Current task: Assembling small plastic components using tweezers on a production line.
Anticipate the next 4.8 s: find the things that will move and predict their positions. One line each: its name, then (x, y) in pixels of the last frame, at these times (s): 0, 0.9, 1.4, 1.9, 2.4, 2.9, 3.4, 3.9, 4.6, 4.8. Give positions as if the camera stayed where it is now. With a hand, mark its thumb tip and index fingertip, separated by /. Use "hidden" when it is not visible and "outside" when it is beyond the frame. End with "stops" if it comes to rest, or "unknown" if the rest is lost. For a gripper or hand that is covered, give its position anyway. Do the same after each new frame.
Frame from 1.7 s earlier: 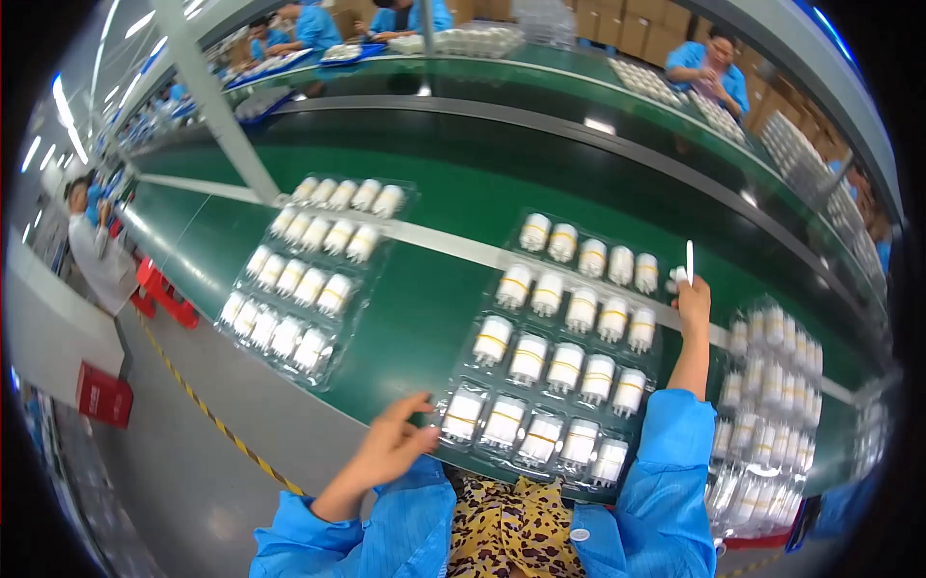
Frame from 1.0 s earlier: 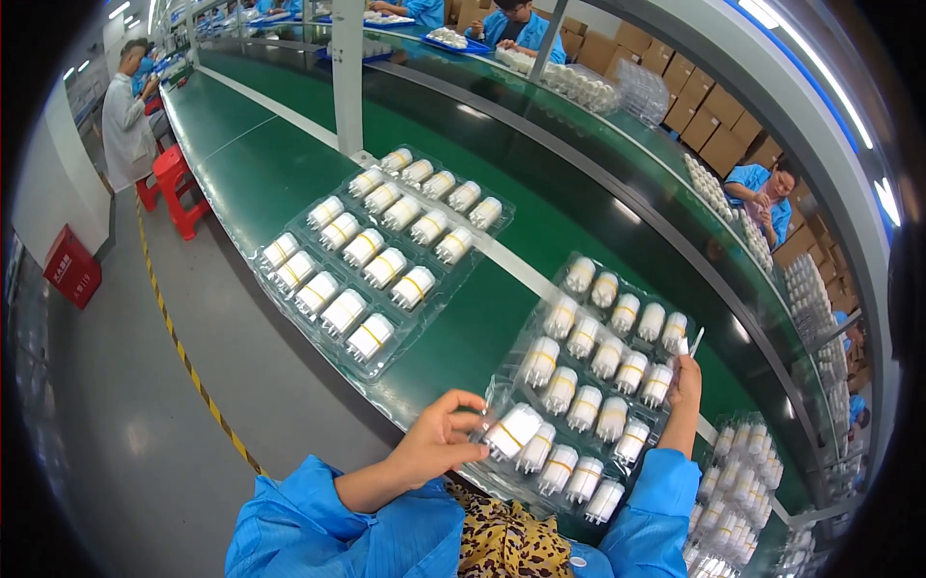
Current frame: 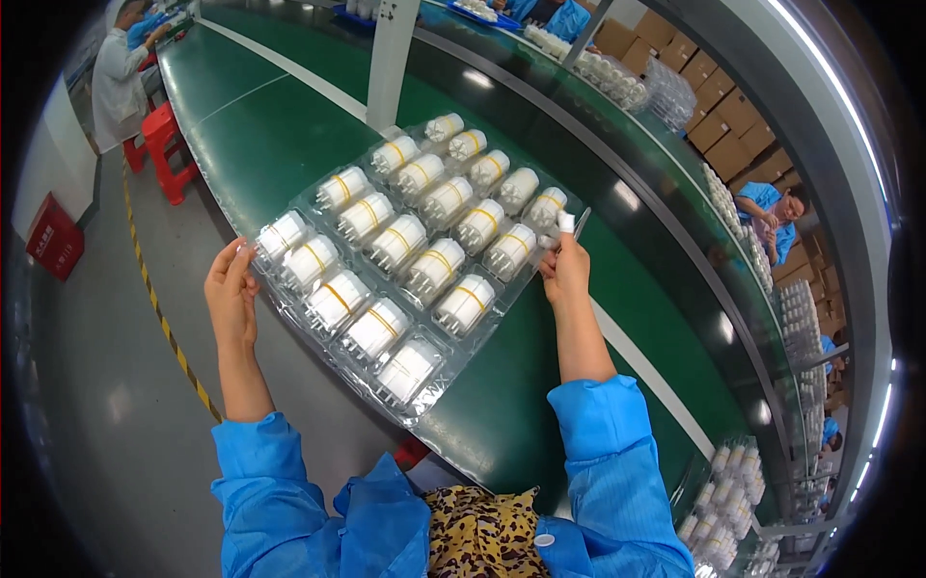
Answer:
clear plastic tray of white components: (412, 260) (455, 241) stops
clear plastic tray of white components: (726, 509) (726, 509) (726, 509) (728, 539) (738, 537) (689, 449) (638, 412) (640, 421) (667, 448) (667, 448)
metal tweezers: (577, 231) (681, 565) outside outside outside (687, 571) (649, 531) (656, 523) (703, 509) (701, 514)
white cylindrical component with yellow band: hidden hidden (663, 570) (681, 568) (688, 567) (632, 505) (562, 450) (565, 446) (620, 429) (608, 453)
white cylindrical component with yellow band: hidden hidden (774, 505) (773, 509) (786, 506) (767, 404) (712, 378) (713, 387) (721, 408) (721, 408)
left hand: (244, 249)/(246, 238) (573, 493)/(592, 478) (704, 499)/(714, 476) (723, 499)/(731, 461) (739, 487)/(751, 452) (675, 376)/(686, 330) (603, 331)/(601, 290) (609, 387)/(610, 345) (615, 449)/(636, 409) (589, 470)/(620, 445)
right hand: (562, 220)/(556, 239) (671, 516)/(666, 507) outside outside outside (685, 546)/(693, 548) (638, 527)/(640, 524) (646, 520)/(642, 515) (708, 509)/(704, 495) (702, 513)/(702, 499)

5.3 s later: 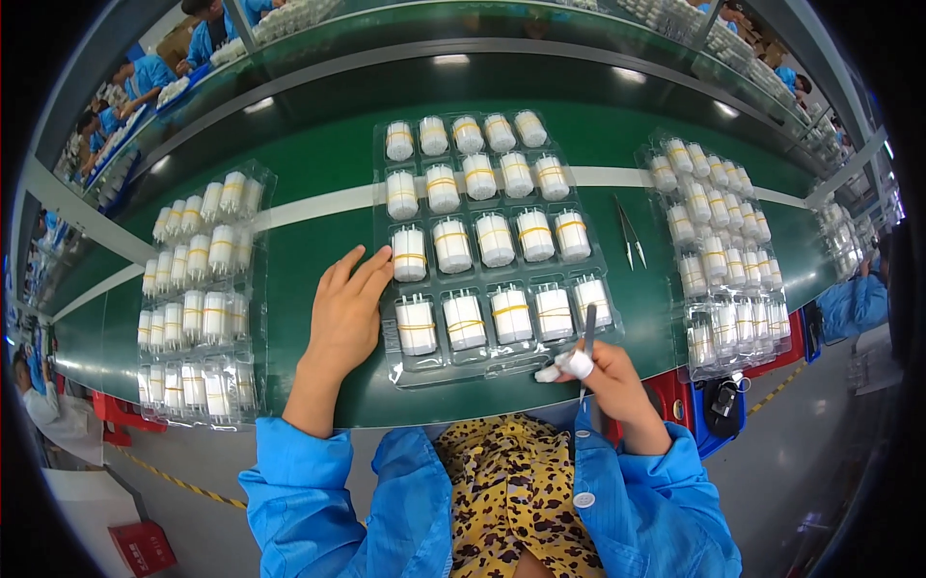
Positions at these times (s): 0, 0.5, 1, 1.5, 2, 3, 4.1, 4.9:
clear plastic tray of white components: (492, 236) (426, 225) (458, 258) (483, 239) (484, 260) stops
metal tweezers: (587, 347) (619, 243) (596, 340) (620, 213) (665, 257) (590, 355) (581, 376) (605, 369)
white cylindrical component with yellow band: (417, 325) (517, 304) (589, 221) (532, 131) (532, 150) stops
white cylindrical component with yellow band: (530, 129) (345, 150) (374, 242) (405, 328) (413, 358) (477, 375) (487, 387) (480, 373)
left hand: (369, 300)/(392, 265) (458, 334)/(449, 331) (332, 233)/(305, 208) (403, 343)/(384, 306) (428, 371)/(410, 337) (494, 400)/(483, 341) (500, 411)/(499, 356) (497, 391)/(491, 351)
right hand: (566, 362)/(558, 368) (603, 238)/(592, 247) (579, 344)/(566, 326) (608, 204)/(595, 203) (659, 250)/(649, 242) (551, 373)/(548, 346) (524, 388)/(526, 367) (547, 393)/(549, 362)

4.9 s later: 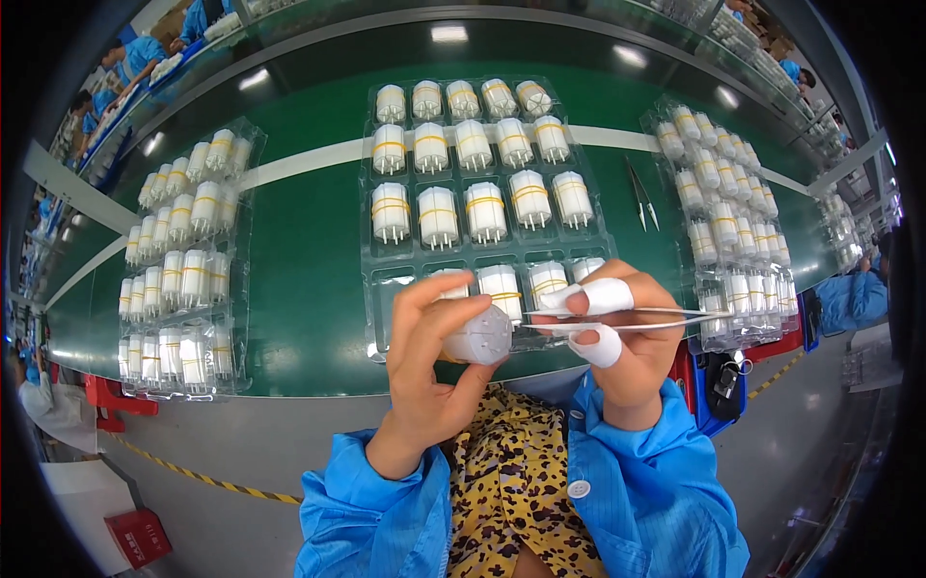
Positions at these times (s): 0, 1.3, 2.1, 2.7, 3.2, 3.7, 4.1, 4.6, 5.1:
metal tweezers: (625, 319) (594, 328) (595, 330) (598, 322) (594, 322) (589, 332) (576, 329) (583, 328) (582, 333)
left hand: (496, 354)/(490, 304) (490, 348)/(481, 302) (488, 351)/(490, 299) (500, 360)/(490, 303) (491, 360)/(484, 305) (491, 357)/(483, 305) (505, 359)/(463, 299) (485, 349)/(482, 299) (483, 350)/(482, 295)
right hand: (556, 349)/(559, 310) (528, 340)/(532, 316) (523, 344)/(524, 320) (533, 336)/(533, 306) (526, 338)/(529, 313) (516, 336)/(512, 314) (520, 354)/(521, 312) (523, 345)/(525, 319) (521, 352)/(523, 334)

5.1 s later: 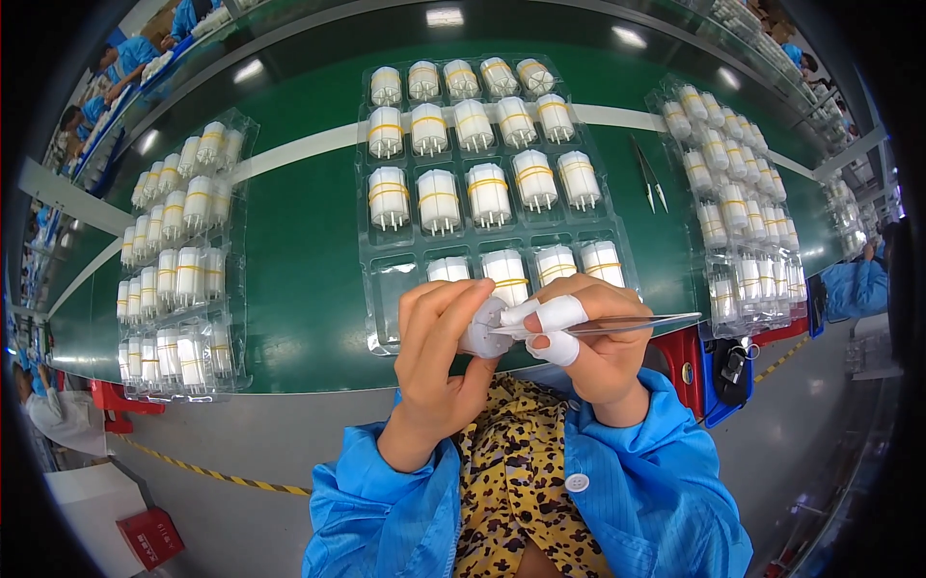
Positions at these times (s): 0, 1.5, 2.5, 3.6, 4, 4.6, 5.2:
left hand: (490, 340)/(490, 284) (512, 361)/(505, 298) (505, 355)/(500, 296) (500, 350)/(502, 292) (502, 341)/(483, 282) (486, 349)/(486, 291) (513, 348)/(475, 284)
right hand: (532, 344)/(534, 325) (531, 346)/(531, 313) (534, 341)/(536, 310) (529, 334)/(525, 311) (537, 344)/(536, 310) (514, 351)/(512, 323) (536, 331)/(537, 298)

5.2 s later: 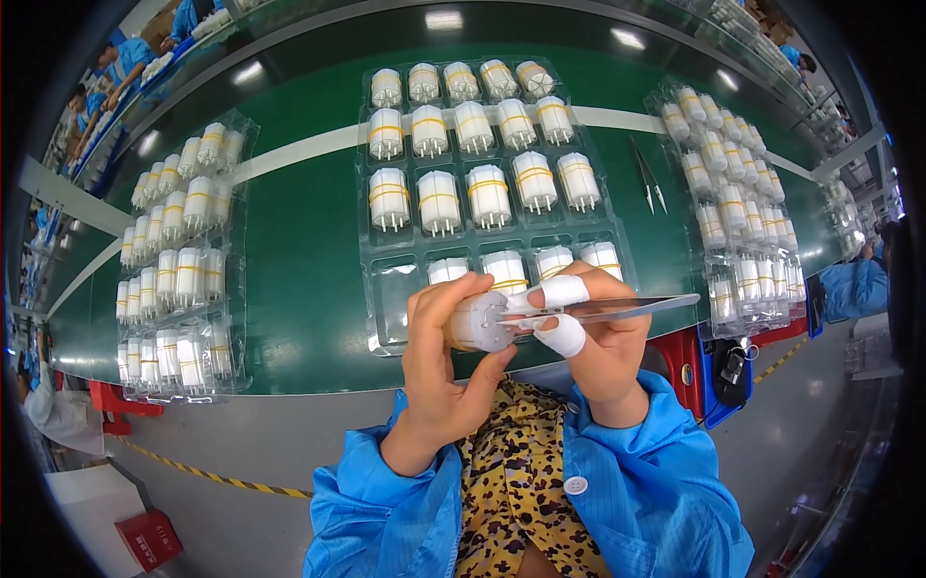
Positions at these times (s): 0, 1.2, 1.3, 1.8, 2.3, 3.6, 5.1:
metal tweezers: (598, 311) (598, 327) (598, 333) (597, 329) (592, 344) (601, 327) (595, 325)
left hand: (511, 349)/(473, 286) (488, 339)/(487, 287) (486, 339)/(485, 287) (504, 354)/(487, 287) (497, 350)/(485, 289) (508, 369)/(496, 299) (508, 347)/(485, 296)
right hand: (534, 332)/(535, 299) (526, 333)/(522, 309) (520, 334)/(515, 313) (524, 341)/(523, 311) (508, 348)/(510, 320) (529, 340)/(527, 312) (530, 342)/(532, 315)

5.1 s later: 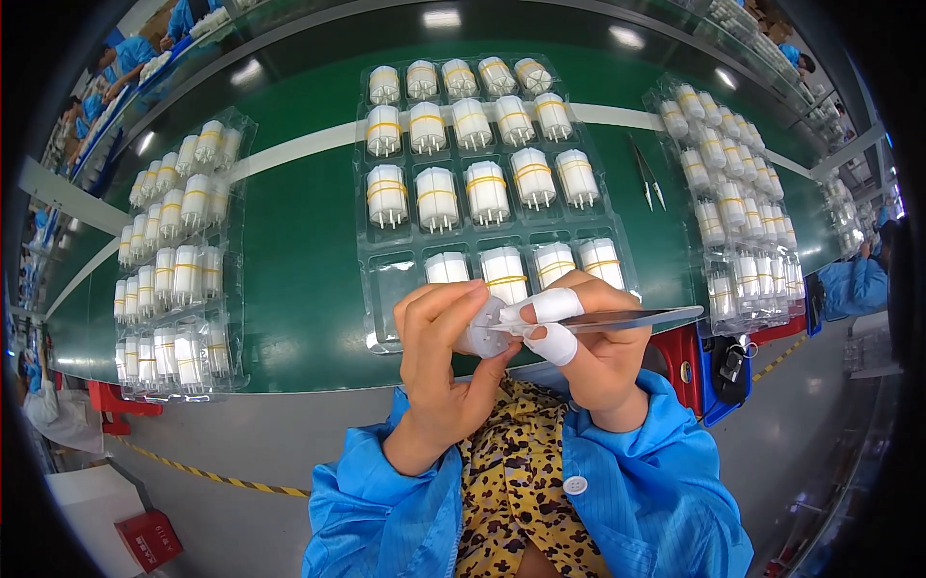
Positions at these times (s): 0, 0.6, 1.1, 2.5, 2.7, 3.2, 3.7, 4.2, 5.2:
white cylindrical component with yellow band: (485, 328) (485, 326) (482, 329) (488, 339) (488, 342) (475, 340) (475, 345) (481, 336) (491, 344)
left hand: (508, 343)/(485, 291) (503, 347)/(486, 287) (501, 347)/(489, 287) (513, 362)/(494, 301) (511, 360)/(495, 304) (512, 373)/(478, 296) (517, 373)/(468, 295) (497, 352)/(485, 296) (497, 363)/(502, 304)

